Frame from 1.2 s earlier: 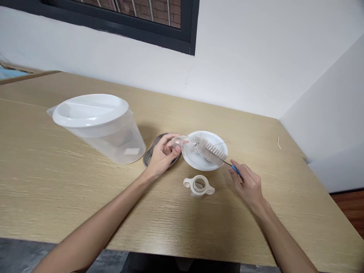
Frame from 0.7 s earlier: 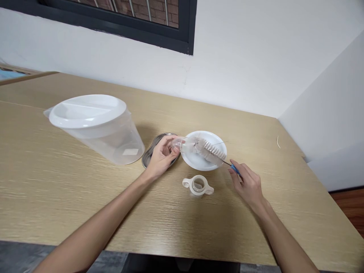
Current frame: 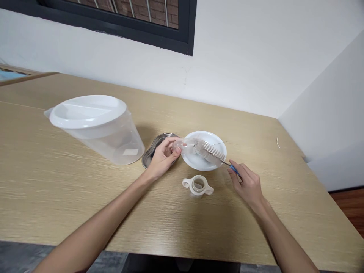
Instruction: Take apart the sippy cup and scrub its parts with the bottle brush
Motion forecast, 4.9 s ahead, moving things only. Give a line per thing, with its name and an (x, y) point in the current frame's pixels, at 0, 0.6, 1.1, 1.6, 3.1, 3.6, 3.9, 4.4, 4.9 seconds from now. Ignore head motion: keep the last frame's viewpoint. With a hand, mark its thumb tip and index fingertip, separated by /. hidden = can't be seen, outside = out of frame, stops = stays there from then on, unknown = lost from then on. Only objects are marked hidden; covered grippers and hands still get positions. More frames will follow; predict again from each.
left hand: (182, 149)/(182, 142) (184, 151)/(181, 142) (185, 152)/(182, 143) (187, 154)/(183, 143) (187, 153)/(182, 140) (185, 151)/(183, 140) (182, 149)/(182, 139) (182, 152)/(182, 139) (179, 148)/(184, 140)

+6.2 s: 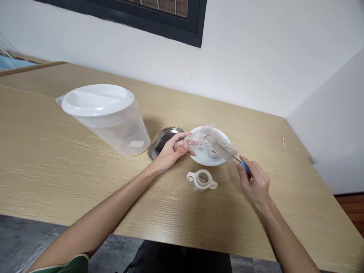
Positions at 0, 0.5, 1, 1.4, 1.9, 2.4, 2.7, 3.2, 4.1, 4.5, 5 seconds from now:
left hand: (187, 146)/(191, 135) (193, 151)/(192, 136) (195, 155)/(193, 138) (195, 154)/(193, 138) (194, 155)/(189, 136) (195, 159)/(192, 139) (196, 161)/(193, 139) (196, 157)/(191, 140) (193, 153)/(187, 135) stops

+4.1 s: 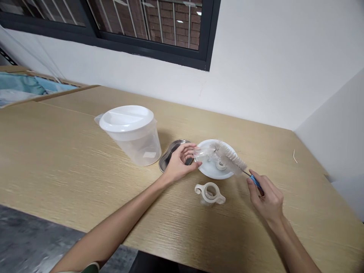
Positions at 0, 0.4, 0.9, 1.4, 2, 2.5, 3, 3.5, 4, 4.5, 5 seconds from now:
bottle brush with blue handle: (237, 166) (237, 166) (231, 169) (230, 169) (232, 169) (232, 169) (230, 172) (238, 170) (236, 169) (242, 163) (235, 167)
left hand: (202, 164)/(196, 147) (202, 163)/(196, 148) (204, 164)/(200, 152) (204, 164)/(200, 152) (203, 163)/(201, 152) (204, 167)/(202, 154) (207, 171)/(205, 159) (205, 168)/(202, 150) stops
right hand: (249, 182)/(249, 172) (249, 182)/(248, 172) (245, 184)/(243, 174) (244, 184)/(242, 174) (246, 183)/(244, 174) (245, 184)/(244, 175) (244, 185)/(242, 176) (248, 183)/(248, 174) (248, 183)/(247, 174) (250, 180)/(250, 171) (246, 181)/(245, 172)

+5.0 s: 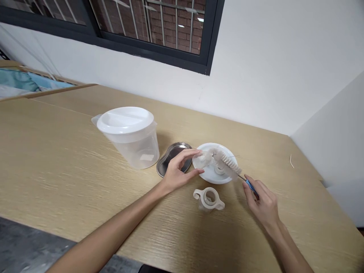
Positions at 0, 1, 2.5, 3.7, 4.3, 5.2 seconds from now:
clear plastic cup cap: (201, 160) (194, 151) (196, 154) (197, 157) (200, 158) (200, 163)
left hand: (202, 171)/(200, 153) (197, 159)/(191, 144) (199, 164)/(194, 148) (200, 165)/(197, 152) (202, 166)/(198, 153) (203, 173)/(200, 156)

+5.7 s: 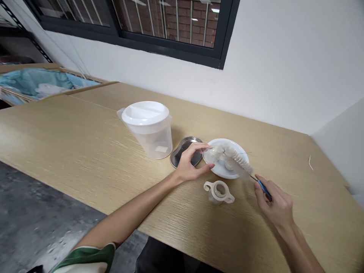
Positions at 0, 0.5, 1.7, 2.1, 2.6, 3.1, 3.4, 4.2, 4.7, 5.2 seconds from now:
clear plastic cup cap: (212, 155) (212, 157) (213, 158) (212, 155) (213, 155) (218, 159) (215, 156) (216, 156) (217, 155) (220, 159)
bottle brush with blue handle: (245, 171) (245, 170) (246, 171) (250, 171) (255, 172) (246, 170) (260, 169) (259, 171) (251, 172) (254, 177)
left hand: (213, 165)/(210, 147) (214, 166)/(211, 149) (216, 167)/(214, 150) (213, 165)/(211, 148) (214, 165)/(215, 149) (215, 171)/(211, 151) (213, 168)/(210, 148) (212, 166)/(209, 148) (212, 165)/(208, 150) (214, 169)/(212, 157)
right hand: (256, 185)/(256, 177) (256, 185)/(255, 177) (258, 185)/(257, 177) (259, 186)/(258, 177) (263, 186)/(263, 178) (257, 184)/(257, 176) (267, 185)/(266, 178) (265, 185)/(265, 178) (262, 186)/(261, 178) (265, 188)/(265, 181)

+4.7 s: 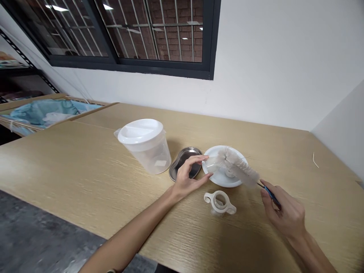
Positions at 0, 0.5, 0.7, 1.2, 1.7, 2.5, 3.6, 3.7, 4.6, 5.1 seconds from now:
bottle brush with blue handle: (251, 177) (254, 183) (257, 182) (260, 180) (252, 178) (250, 180) (250, 178) (248, 177) (245, 177) (249, 176)
left hand: (210, 175)/(203, 160) (212, 179)/(208, 167) (210, 178)/(204, 165) (208, 174)/(201, 162) (208, 176)/(201, 163) (209, 174)/(202, 161) (207, 173)/(204, 161) (207, 173)/(203, 161) (206, 174)/(199, 159) (206, 171)/(200, 156)
right hand: (264, 191)/(261, 183) (267, 194)/(265, 187) (270, 195)/(268, 187) (272, 195)/(270, 187) (264, 193)/(261, 185) (264, 192)/(261, 184) (263, 192)/(261, 182) (261, 190)/(259, 181) stops

